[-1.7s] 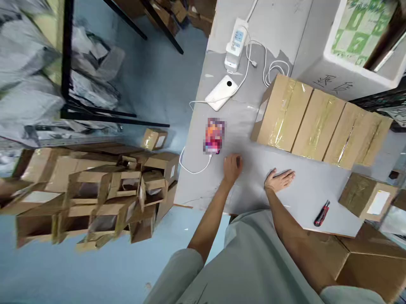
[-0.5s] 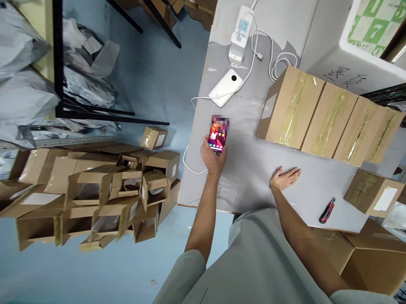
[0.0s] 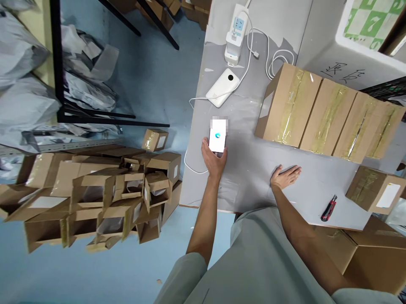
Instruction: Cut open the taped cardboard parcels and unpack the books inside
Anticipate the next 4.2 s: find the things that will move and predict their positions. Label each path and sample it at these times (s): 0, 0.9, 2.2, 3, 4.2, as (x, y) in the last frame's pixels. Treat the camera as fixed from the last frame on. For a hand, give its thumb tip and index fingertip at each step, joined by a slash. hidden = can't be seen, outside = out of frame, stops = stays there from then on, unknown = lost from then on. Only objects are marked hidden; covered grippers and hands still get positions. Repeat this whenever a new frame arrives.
left hand: (226, 147)/(203, 137) (202, 139)/(206, 134) stops
right hand: (281, 166)/(297, 166) (282, 165)/(298, 166) (218, 157)/(224, 139) (218, 151)/(224, 132) (218, 153)/(224, 134)

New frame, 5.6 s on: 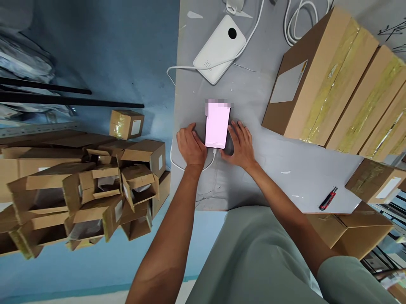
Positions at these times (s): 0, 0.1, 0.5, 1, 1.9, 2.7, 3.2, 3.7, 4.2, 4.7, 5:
small taped cardboard parcel with white label: (377, 182) (377, 182) (377, 182) (377, 182) (377, 182) (377, 187) (337, 200) (296, 197) (295, 199) (300, 200) (307, 206)
left hand: (193, 130)/(196, 124) (193, 130)/(196, 124) (193, 130)/(195, 125) (193, 130)/(195, 124) (268, 207)/(259, 196) (361, 198)/(355, 184) (317, 214)/(312, 198) unknown
right hand: (220, 147)/(224, 125) (220, 147)/(224, 124) (220, 147)/(224, 125) (219, 147)/(224, 124) (315, 204)/(313, 198) (367, 197)/(361, 190) (335, 217)/(326, 197) (307, 201)/(306, 191) (304, 205)/(303, 200) (308, 214)/(303, 202) (323, 207)/(316, 196)

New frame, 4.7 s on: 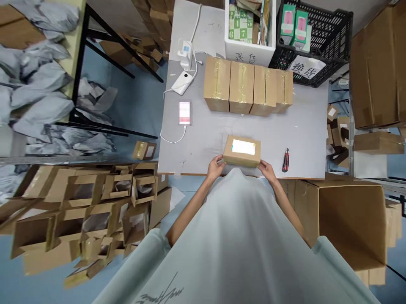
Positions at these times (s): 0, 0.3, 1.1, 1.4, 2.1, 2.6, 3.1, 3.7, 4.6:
small taped cardboard parcel with white label: (242, 151) (244, 151) (243, 153) (244, 144) (245, 152) (244, 152) (245, 155) (249, 158) (245, 155)
left hand: (226, 163)/(225, 155) (226, 151)/(225, 149) stops
right hand: (257, 165)/(255, 161) (261, 153)/(261, 151) (259, 153)/(259, 151) (260, 153)/(258, 152) (262, 141)/(260, 148) (262, 150)/(260, 151) (260, 157)/(262, 156) (265, 156)/(266, 154) (257, 156)/(256, 154)

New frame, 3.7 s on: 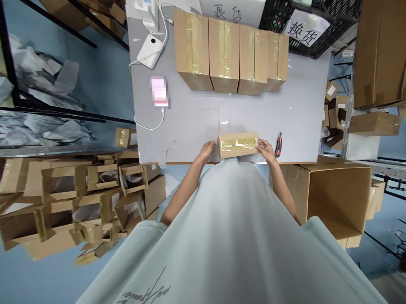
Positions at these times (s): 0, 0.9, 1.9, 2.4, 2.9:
left hand: (217, 138)/(217, 142) (220, 140)/(218, 135) (217, 132)/(218, 139) (225, 147)/(224, 142) (222, 130)/(223, 131)
right hand: (255, 142)/(256, 140) (245, 143)/(244, 140) (254, 132)/(248, 138) (245, 151)/(248, 144) (244, 133)/(242, 134)

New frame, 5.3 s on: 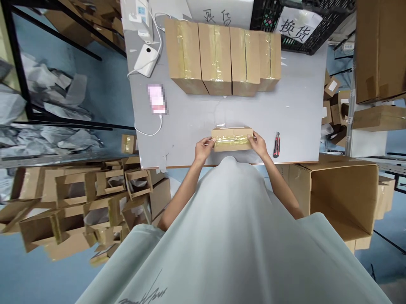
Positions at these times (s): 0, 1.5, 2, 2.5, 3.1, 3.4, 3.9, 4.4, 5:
small taped cardboard parcel with white label: (232, 139) (227, 136) (227, 136) (227, 136) (231, 137) (232, 136) (230, 136) (228, 134) (226, 134)
row of four taped cardboard boxes: (223, 59) (219, 63) (231, 66) (270, 66) (273, 56) stops
red and black utility knife: (277, 145) (277, 145) (277, 145) (277, 145) (273, 144) (267, 137) (248, 133) (225, 138) (219, 135)
left hand: (216, 138)/(214, 138) (172, 73)/(153, 66) (190, 77)/(186, 74) (234, 72)/(225, 68) (212, 136)/(206, 133) (223, 139)/(217, 127) (222, 142)/(219, 128) (223, 140)/(222, 127) (225, 140)/(223, 129)

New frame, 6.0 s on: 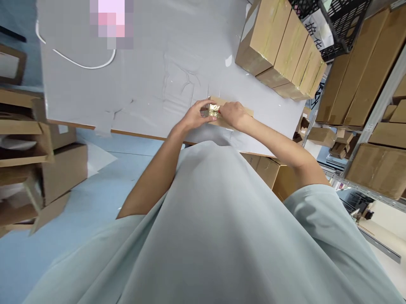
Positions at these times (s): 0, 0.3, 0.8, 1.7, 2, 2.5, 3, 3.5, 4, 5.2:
small taped cardboard parcel with white label: (227, 113) (231, 116) (233, 118) (231, 118) (229, 119) (212, 116) (222, 118) (241, 129) stops
red and black utility knife: (220, 111) (252, 122) (266, 125) (253, 120) (254, 121) (248, 127) (245, 120) (260, 128) (264, 130) (235, 135)
left hand: (218, 120)/(215, 104) (216, 118)/(212, 104) (215, 119)/(209, 105) (212, 116)/(213, 109) (213, 121)/(214, 109) (185, 111)/(183, 100) (198, 118)/(205, 100) (223, 131)/(229, 115) (226, 131)/(232, 112) (232, 119)/(234, 119)
right hand: (224, 115)/(228, 118) (252, 123)/(252, 123) (258, 125)/(257, 127) (246, 122)/(246, 121) (247, 123)/(246, 124) (235, 119)/(237, 125) (233, 118)/(233, 124) (253, 127)/(251, 127) (252, 130)/(255, 123) (233, 140)/(235, 129)

